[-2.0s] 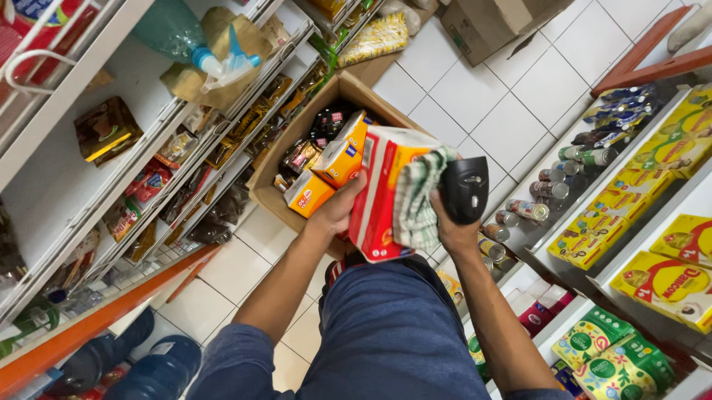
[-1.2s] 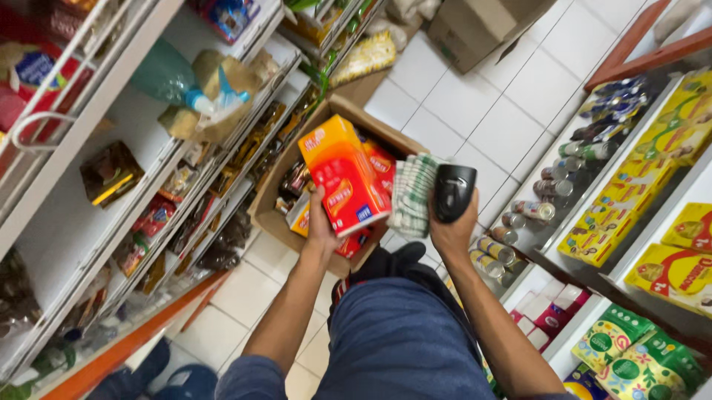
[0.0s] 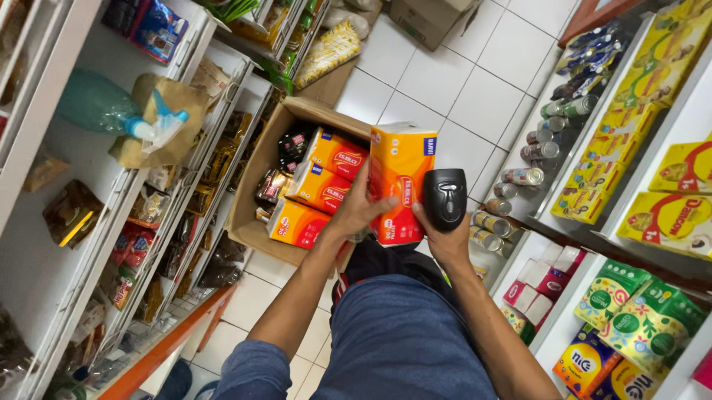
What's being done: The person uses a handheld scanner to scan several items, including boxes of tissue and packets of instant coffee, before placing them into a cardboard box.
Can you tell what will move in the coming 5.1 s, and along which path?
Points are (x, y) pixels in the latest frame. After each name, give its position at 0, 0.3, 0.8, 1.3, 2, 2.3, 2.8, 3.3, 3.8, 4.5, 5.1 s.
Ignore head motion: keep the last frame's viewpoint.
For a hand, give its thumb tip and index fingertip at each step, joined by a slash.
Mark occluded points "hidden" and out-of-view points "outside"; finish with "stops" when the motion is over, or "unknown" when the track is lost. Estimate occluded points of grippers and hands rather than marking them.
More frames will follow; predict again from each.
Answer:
black handheld barcode scanner: (445, 199) (460, 198) (451, 201) (450, 205) (450, 217) (519, 224) (577, 346) outside outside outside (572, 292)
red and orange tissue pack: (400, 184) (400, 194) (395, 187) (406, 197) (397, 200) (441, 197) (574, 263) outside outside outside hidden
left hand: (396, 198)/(382, 154) (379, 197)/(384, 172) (396, 190)/(394, 167) (406, 209)/(393, 160) (402, 207)/(388, 158) (431, 227)/(428, 157) (586, 289)/(578, 180) outside outside outside (565, 280)/(571, 280)
right hand: (415, 208)/(422, 206) (430, 206)/(436, 193) (424, 212)/(429, 196) (427, 214)/(440, 194) (435, 240)/(443, 219) (496, 227)/(500, 211) (551, 324)/(572, 318) outside outside outside (546, 283)/(549, 277)

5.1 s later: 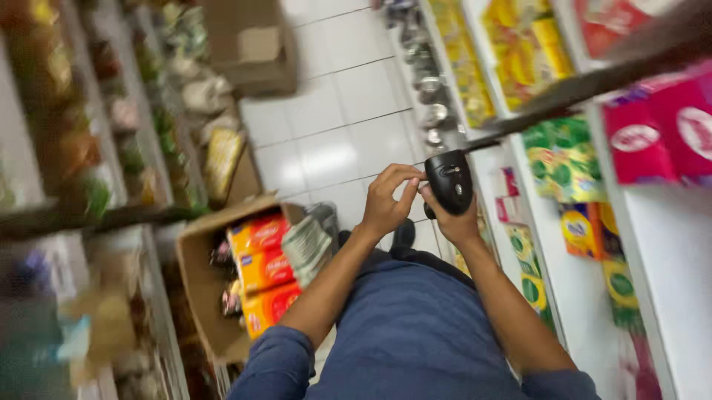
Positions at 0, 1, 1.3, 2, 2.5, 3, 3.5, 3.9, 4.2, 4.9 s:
black handheld barcode scanner: (449, 182) (279, 228) (267, 236) (262, 229) (246, 273) (274, 222) (325, 170) (307, 221) (312, 217) (275, 231)
green and white checked cloth: (307, 247) (260, 274) (245, 280) (230, 279) (180, 236) (211, 230) (265, 186) (245, 206) (262, 236) (252, 216)
red and orange tissue pack: (273, 308) (273, 308) (276, 281) (248, 283) (240, 252) (248, 252) (274, 212) (274, 167) (260, 202) (200, 224)
left hand: (416, 180)/(421, 176) (272, 256)/(276, 249) (255, 284)/(222, 282) (227, 294)/(196, 289) (222, 268)/(197, 260) (236, 286)/(195, 245) (224, 258)/(246, 228) (261, 228)/(271, 206) (231, 254)/(259, 224) (181, 272)/(214, 248)
right hand: (424, 190)/(426, 184) (276, 250)/(276, 240) (266, 257)/(264, 245) (254, 256)/(253, 240) (249, 276)/(220, 255) (276, 244)/(263, 232) (305, 192)/(304, 169) (293, 221)/(296, 199) (298, 231)/(301, 213) (284, 240)/(279, 230)

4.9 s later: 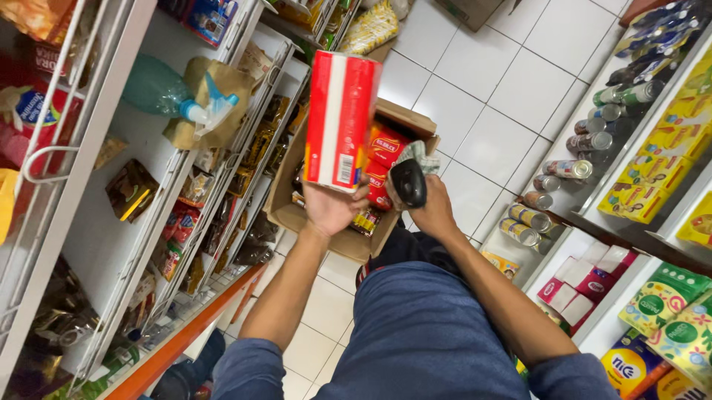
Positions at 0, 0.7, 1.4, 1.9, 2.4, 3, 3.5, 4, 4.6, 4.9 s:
black handheld barcode scanner: (408, 183) (475, 248) outside outside outside outside outside outside (451, 254) (417, 222)
green and white checked cloth: (416, 161) (380, 167) (380, 167) (380, 167) (380, 167) (380, 167) (380, 167) (380, 167) (380, 167) (370, 156)
red and orange tissue pack: (342, 120) (474, 174) (612, 375) outside outside outside outside outside hidden hidden
left hand: (310, 161)/(358, 163) (409, 180)/(440, 201) (528, 371)/(567, 310) outside outside outside outside outside (402, 218)/(394, 206) (373, 188)/(372, 172)
right hand: (410, 198)/(413, 185) (459, 268)/(470, 250) (534, 372)/(557, 377) outside outside outside outside outside (432, 259)/(445, 245) (400, 232)/(411, 219)

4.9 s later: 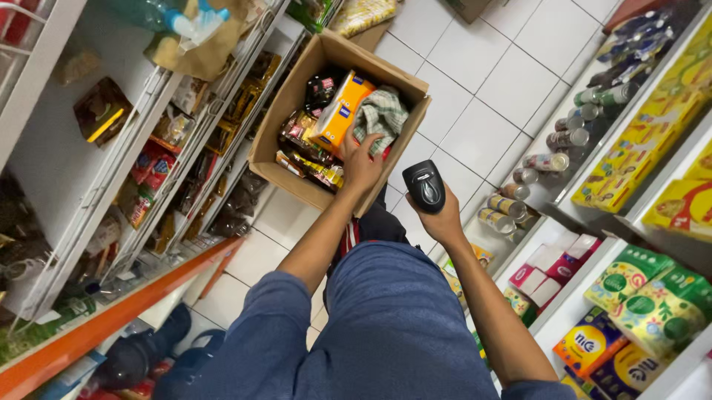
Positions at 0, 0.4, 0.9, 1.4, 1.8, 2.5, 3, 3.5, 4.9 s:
black handheld barcode scanner: (425, 187) (433, 152) (442, 138) (418, 150) (446, 147) (457, 185) (524, 199) (527, 226) (474, 304)
green and white checked cloth: (380, 118) (387, 123) (401, 139) (378, 160) (399, 140) (418, 170) (486, 178) (490, 199) (432, 311)
red and orange tissue pack: (336, 133) (336, 133) (336, 133) (344, 126) (338, 115) (412, 149) (444, 192) (453, 209) (479, 256)
left hand: (378, 155)/(380, 137) (371, 110)/(374, 111) (365, 122)/(350, 106) (352, 126)/(305, 126) (337, 120)/(292, 96) (399, 128)/(388, 112) (431, 154)/(454, 156) (442, 184)/(458, 182) (491, 230)/(496, 260)
right hand: (407, 196)/(418, 184) (413, 161)/(425, 158) (415, 152)/(422, 147) (397, 165)/(405, 163) (414, 160)/(424, 155) (431, 186)/(458, 161) (490, 199)/(520, 192) (492, 217)/(519, 213) (456, 297)/(457, 297)

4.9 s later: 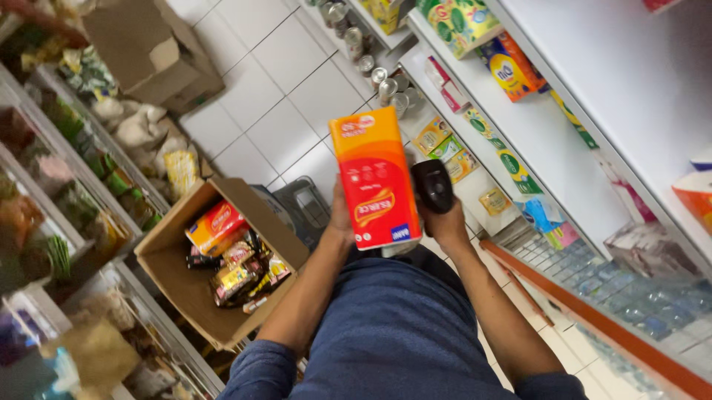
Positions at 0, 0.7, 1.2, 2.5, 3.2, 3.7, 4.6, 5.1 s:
black handheld barcode scanner: (433, 186) (480, 216) (496, 199) outside outside outside outside (449, 137)
green and white checked cloth: (398, 248) (371, 143) (409, 122) outside outside outside (700, 77) (422, 166)
red and orange tissue pack: (375, 178) (420, 179) (455, 168) outside outside outside outside hidden
left hand: (337, 172)/(379, 165) (426, 184)/(414, 140) (457, 188)/(456, 127) outside outside outside outside (423, 149)/(423, 148)
right hand: (419, 203)/(423, 200) (462, 231)/(476, 225) (476, 212)/(491, 203) outside outside outside outside (435, 156)/(429, 145)

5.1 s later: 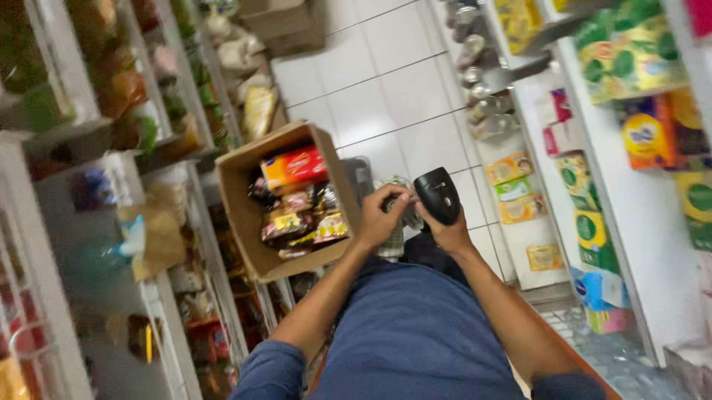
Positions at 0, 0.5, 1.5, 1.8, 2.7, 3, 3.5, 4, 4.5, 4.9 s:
black handheld barcode scanner: (437, 196) (369, 196) (401, 195) (396, 183) (374, 157) (362, 176) (349, 182) (305, 218) (360, 173) (328, 201)
green and white checked cloth: (398, 211) (347, 226) (359, 211) (355, 202) (330, 180) (322, 187) (318, 193) (306, 171) (341, 199) (338, 152)
red and orange tissue pack: (294, 168) (294, 168) (311, 143) (311, 143) (281, 172) (281, 179) (295, 178) (287, 193) (312, 180) (305, 184)
left hand: (406, 196)/(408, 195) (342, 198)/(342, 194) (301, 158)/(292, 164) (304, 148)/(280, 162) (265, 193)/(256, 181) (282, 204)/(263, 179) (303, 203)/(287, 175) (308, 214)/(289, 170) (325, 207)/(304, 154) (335, 200)/(311, 151)
right hand: (416, 207)/(417, 193) (353, 219)/(358, 208) (375, 208)/(392, 183) (369, 196)/(385, 171) (346, 175)/(363, 148) (334, 190)/(348, 185) (323, 192)/(340, 183) (306, 215)/(300, 186) (345, 186)/(353, 169) (331, 196)/(325, 179)

